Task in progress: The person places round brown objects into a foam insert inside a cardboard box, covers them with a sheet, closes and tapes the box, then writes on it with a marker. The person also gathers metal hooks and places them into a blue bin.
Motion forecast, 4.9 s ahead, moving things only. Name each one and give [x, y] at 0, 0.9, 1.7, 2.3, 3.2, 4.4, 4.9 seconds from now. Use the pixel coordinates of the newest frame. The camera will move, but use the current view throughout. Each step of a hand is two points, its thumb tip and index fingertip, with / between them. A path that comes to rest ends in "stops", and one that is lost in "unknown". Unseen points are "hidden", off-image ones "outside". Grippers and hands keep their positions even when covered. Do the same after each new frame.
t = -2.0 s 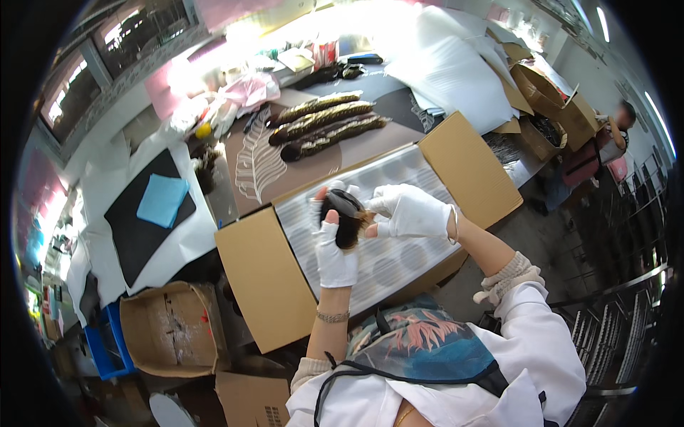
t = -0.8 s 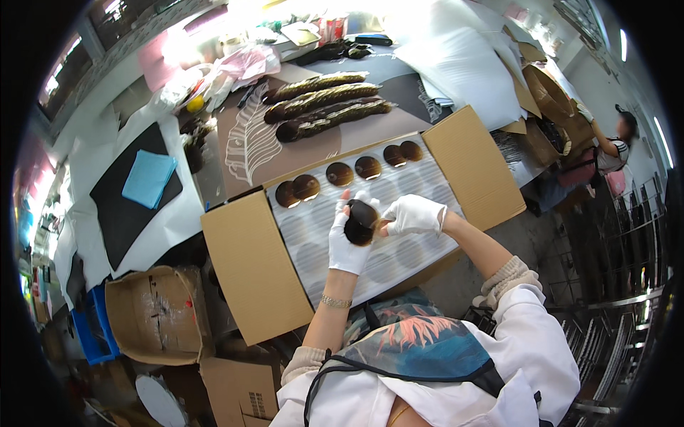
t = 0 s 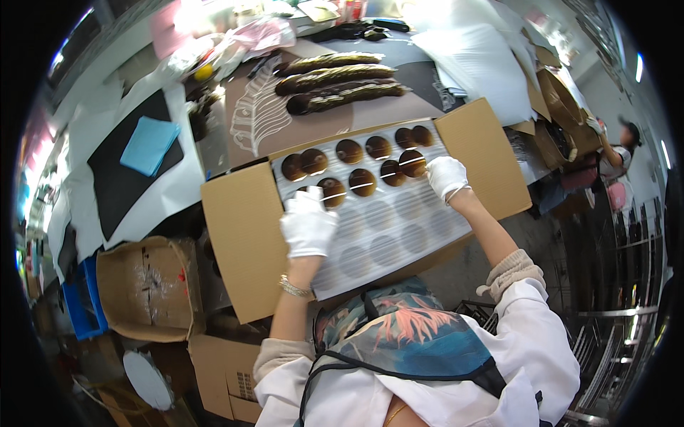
stack of brown lenses: [413, 163] [434, 176] [373, 207] [339, 220] [390, 241] [459, 214] hidden
left hand: [330, 212]/[315, 196] [305, 177]/[295, 167] [352, 189]/[348, 183] [259, 228]/[252, 216] [372, 222]/[381, 221] [347, 283]/[332, 260] [333, 275]/[325, 254]
right hand: [428, 172]/[430, 174] [448, 180]/[450, 175] [399, 213]/[394, 206] [360, 226]/[364, 225] [404, 256]/[403, 251] [464, 225]/[469, 222] [464, 203]/[466, 204]

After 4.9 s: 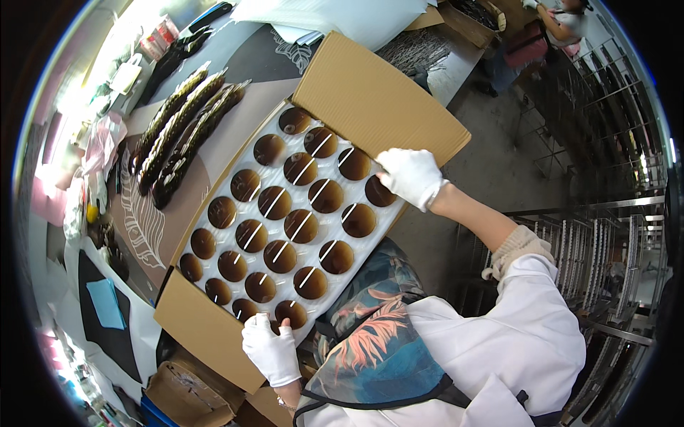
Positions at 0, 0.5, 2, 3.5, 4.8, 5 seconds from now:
stack of brown lenses: [167, 188] [167, 188] [167, 188] [197, 166] [119, 402] [122, 356]
white foam sheet: [347, 15] [347, 15] [279, 232] [294, 207] stops
left hand: [288, 324]/[268, 314] [318, 275]/[304, 259] [214, 301]/[217, 290] [176, 184]/[176, 175] unknown
right hand: [382, 170]/[386, 167] [322, 45]/[324, 34] [317, 132]/[321, 113] [210, 152]/[210, 146] unknown

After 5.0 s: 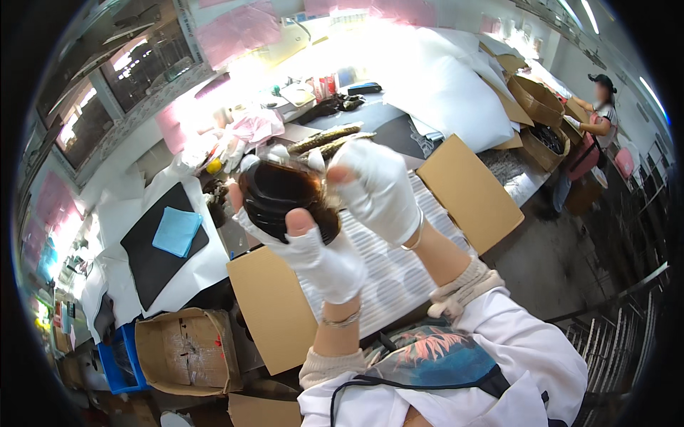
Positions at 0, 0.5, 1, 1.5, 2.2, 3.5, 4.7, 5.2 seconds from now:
stack of brown lenses: [286, 200] [363, 264] [360, 265] [371, 268] [353, 277] hidden [390, 282] [315, 305]
left hand: [298, 221]/[252, 183] [343, 249]/[356, 237] [359, 240]/[374, 231] [354, 256]/[362, 242] [338, 266]/[342, 255] [327, 272]/[311, 262] [367, 264]/[380, 255] [290, 298]/[296, 284]
right hand: [330, 168]/[336, 177] [485, 186]/[493, 178] [388, 281]/[369, 230] [388, 263]/[391, 259] [420, 186]/[422, 187] [426, 194]/[427, 192] [403, 281]/[407, 278] [344, 306]/[348, 304]

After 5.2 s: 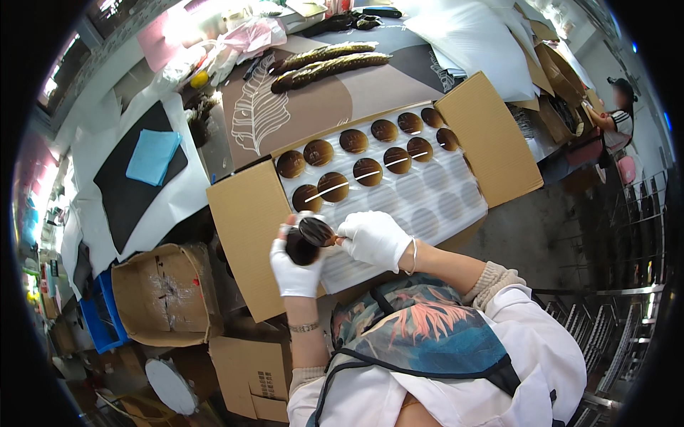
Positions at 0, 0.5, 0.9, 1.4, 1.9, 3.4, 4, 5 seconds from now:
stack of brown lenses: [307, 240] [340, 237] [388, 200] hidden hidden hidden hidden [350, 251]
left hand: [278, 231]/[286, 214] [311, 234]/[320, 218] [336, 238]/[316, 216] [330, 210]/[307, 204] [304, 201]/[294, 197] [298, 238]/[284, 232] [279, 240]/[269, 231] [326, 239]/[334, 226]
right hand: [343, 244]/[347, 242] [363, 238]/[370, 234] [412, 204]/[415, 205] [427, 205]/[431, 204] [368, 195]/[370, 192] [308, 181]/[316, 180] [324, 224]/[333, 218] [372, 260]/[377, 258]

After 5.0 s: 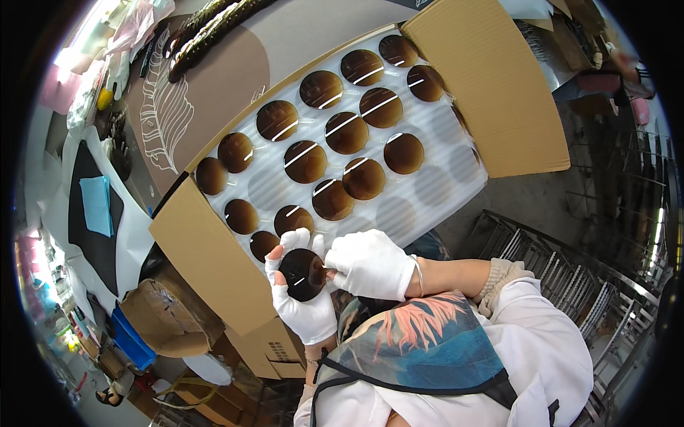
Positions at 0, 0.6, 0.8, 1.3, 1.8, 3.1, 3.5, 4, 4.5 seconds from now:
stack of brown lenses: [302, 274] [345, 245] [374, 223] [451, 171] hidden hidden hidden hidden hidden
white foam sheet: outside outside outside outside outside outside outside outside [483, 96]
left hand: [269, 276]/[277, 250] [315, 278]/[285, 256] [316, 280]/[291, 256] [341, 266]/[328, 234] [374, 193]/[337, 182] [125, 155]/[125, 158] [158, 175]/[154, 169] [378, 207]/[342, 166] [282, 193]/[247, 182]
right hand: [333, 273]/[339, 269] [374, 250]/[380, 247] [404, 228]/[411, 226] [475, 182]/[481, 184] [445, 153]/[454, 145] [511, 17]/[517, 18] outside [561, 75]/[559, 55] [420, 168]/[429, 161]

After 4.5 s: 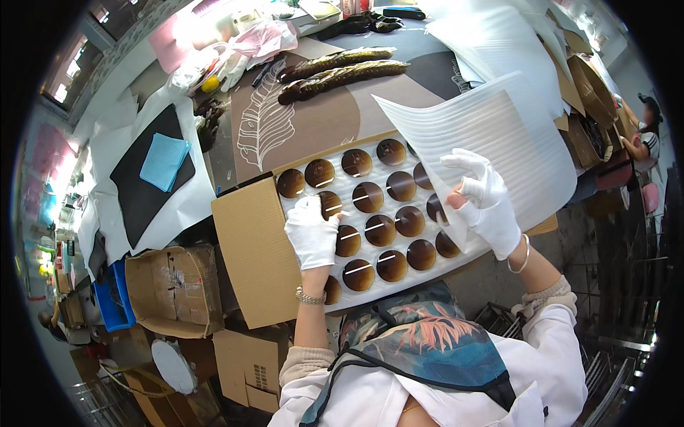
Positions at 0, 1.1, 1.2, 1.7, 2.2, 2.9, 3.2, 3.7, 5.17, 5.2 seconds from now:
stack of brown lenses: [296, 92] [296, 92] [296, 92] [321, 90] [345, 107] [222, 116] [144, 335] [245, 239] hidden hidden
white foam sheet: [486, 160] [394, 200] stops
left hand: [338, 219]/[314, 200] [305, 194]/[281, 163] [335, 168]/[318, 131] [322, 100]/[302, 84] [314, 114]/[309, 104] [251, 179]/[190, 133] [225, 383]/[153, 141] [276, 247]/[214, 136] [311, 188]/[294, 177] [308, 187]/[292, 176]
right hand: [448, 202]/[453, 200] [410, 79]/[410, 74] [401, 66]/[400, 64] [325, 83]/[331, 75] [357, 106]/[356, 107] [356, 7]/[318, 31] [455, 22]/[339, 47] [365, 139]/[368, 146] [410, 161]/[414, 161] [408, 160]/[411, 158]

